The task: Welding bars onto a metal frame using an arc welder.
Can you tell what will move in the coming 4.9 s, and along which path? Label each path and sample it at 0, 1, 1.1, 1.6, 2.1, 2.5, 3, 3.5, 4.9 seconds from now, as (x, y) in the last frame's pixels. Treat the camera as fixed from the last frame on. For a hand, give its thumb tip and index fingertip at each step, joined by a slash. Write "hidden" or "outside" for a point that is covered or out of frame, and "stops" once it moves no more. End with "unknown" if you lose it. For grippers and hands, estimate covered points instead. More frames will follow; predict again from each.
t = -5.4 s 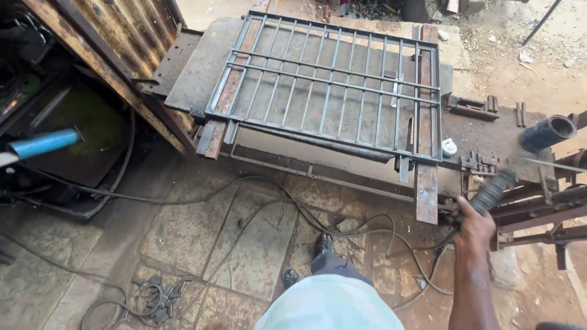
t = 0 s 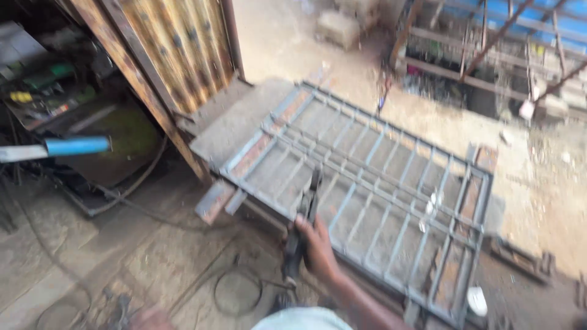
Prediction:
black welding electrode holder: (305, 218) (483, 152) (438, 159) (363, 170) (367, 171) (368, 175) (367, 172) (367, 171) (379, 154)
welding cable: (257, 280) (357, 257) (351, 242) (352, 212) stops
left hand: (209, 321)/(195, 305) (254, 297)/(241, 299) (257, 269)/(245, 274) (308, 198)/(300, 200) (305, 197)/(294, 202) (302, 200)/(294, 202) stops
right hand: (300, 220)/(299, 221) (470, 160)/(477, 148) (425, 179)/(434, 152) (365, 189)/(368, 158) (368, 191)/(372, 159) (367, 195)/(375, 163) (365, 194)/(374, 161) (366, 190)/(375, 160) (370, 172)/(384, 148)

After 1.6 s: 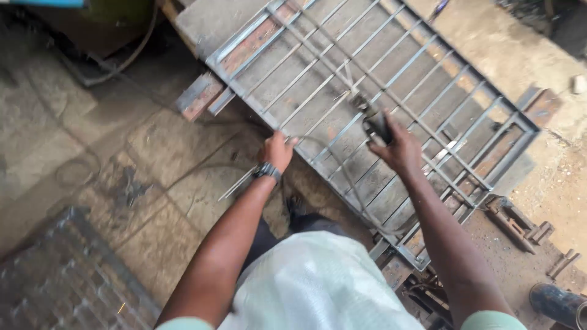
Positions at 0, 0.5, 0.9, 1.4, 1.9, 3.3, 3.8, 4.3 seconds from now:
black welding electrode holder: (374, 121) (379, 124) (381, 127) (380, 123) (380, 122) (400, 108) (413, 110) hidden
left hand: (297, 139)/(288, 138) (296, 135)/(283, 138) (291, 138)/(282, 138) (292, 139)/(281, 139) (291, 140)/(280, 140) (290, 138)/(278, 138) (225, 108)/(237, 102) (191, 81)/(188, 83)
right hand: (369, 146)/(386, 107) (372, 149)/(392, 109) (370, 152)/(394, 114) (367, 151)/(394, 111) (370, 147)/(396, 110) (378, 131)/(413, 99) (376, 102)/(388, 84) (368, 87)/(376, 67)

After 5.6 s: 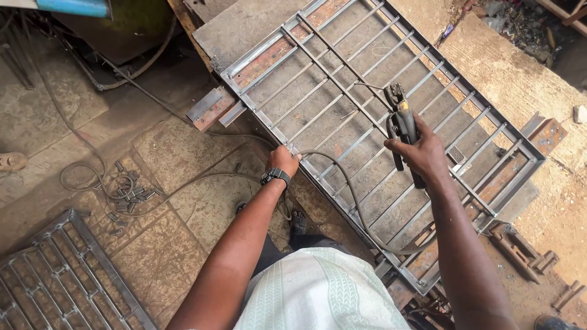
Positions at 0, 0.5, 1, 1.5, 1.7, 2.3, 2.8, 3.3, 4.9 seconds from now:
black welding electrode holder: (405, 124) (404, 153) (405, 161) (400, 179) (398, 186) (411, 243) (418, 312) (413, 303) (406, 317)
welding cable: (347, 179) (359, 182) (354, 176) (359, 175) (351, 199) (368, 211) (372, 243) (368, 239) (371, 249)
left hand: (301, 157)/(289, 155) (302, 156)/(290, 156) (306, 164)/(299, 161) (318, 170)/(308, 169) (300, 182)/(295, 185) (303, 175)/(293, 171) (313, 181)/(304, 172) (310, 179)/(300, 174) (311, 180)/(301, 175)
right hand: (386, 145)/(416, 116) (390, 168)/(408, 158) (395, 171)/(407, 157) (404, 170)/(414, 154) (388, 191)/(400, 179) (393, 250)/(428, 245) (397, 321)/(427, 324) (396, 309)/(428, 311) (383, 320)/(419, 324)

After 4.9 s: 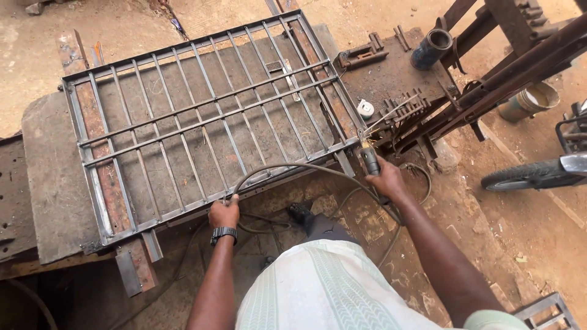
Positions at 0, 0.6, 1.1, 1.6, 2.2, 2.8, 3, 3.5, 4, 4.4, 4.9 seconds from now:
black welding electrode holder: (370, 159) (359, 133) (300, 102) (250, 75) (245, 111) (243, 103) (244, 101) (241, 94) (247, 106) stops
welding cable: (312, 166) (309, 172) (292, 115) (264, 132) (262, 137) (263, 139) (265, 139) (267, 142) (276, 146) stops
bunch of spare welding rods: hidden hidden (202, 267) (248, 276) (246, 275) (241, 278) (241, 277) (242, 278) (237, 279) stops
left hand: (236, 196)/(228, 205) (236, 194)/(227, 202) (220, 193)/(214, 200) (227, 202)/(223, 210) (227, 195)/(225, 206) stops
right hand: (368, 178)/(378, 152) (358, 162)/(367, 126) unknown

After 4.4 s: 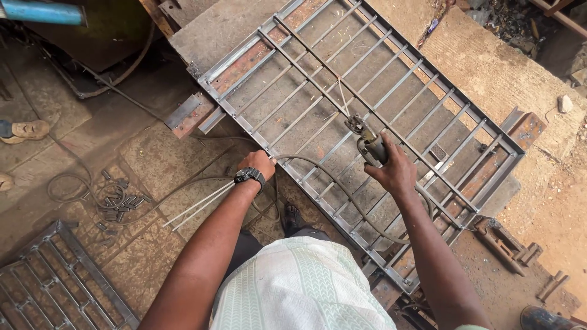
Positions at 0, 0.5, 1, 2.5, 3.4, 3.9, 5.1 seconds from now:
black welding electrode holder: (370, 143) (372, 142) (372, 140) (372, 141) (371, 141) (374, 146) (358, 159)
right hand: (365, 170)/(383, 133) (366, 168)/(385, 133) (366, 168)/(385, 131) (366, 168)/(384, 132) (366, 170)/(383, 133) (368, 171)/(383, 134) (354, 183)/(367, 147)

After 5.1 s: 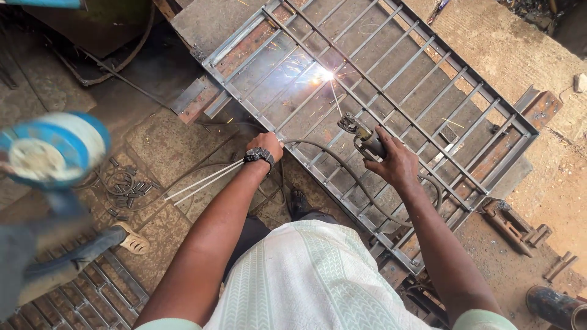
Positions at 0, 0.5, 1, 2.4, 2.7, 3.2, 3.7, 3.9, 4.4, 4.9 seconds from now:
black welding electrode holder: (368, 140) (369, 138) (369, 138) (350, 90) (344, 84) stops
welding cable: (350, 172) (349, 171) (348, 171) (339, 176) stops
right hand: (364, 165)/(378, 128) (367, 164)/(380, 125) (365, 163)/(380, 126) (347, 119)/(362, 77) (342, 114)/(355, 72) stops

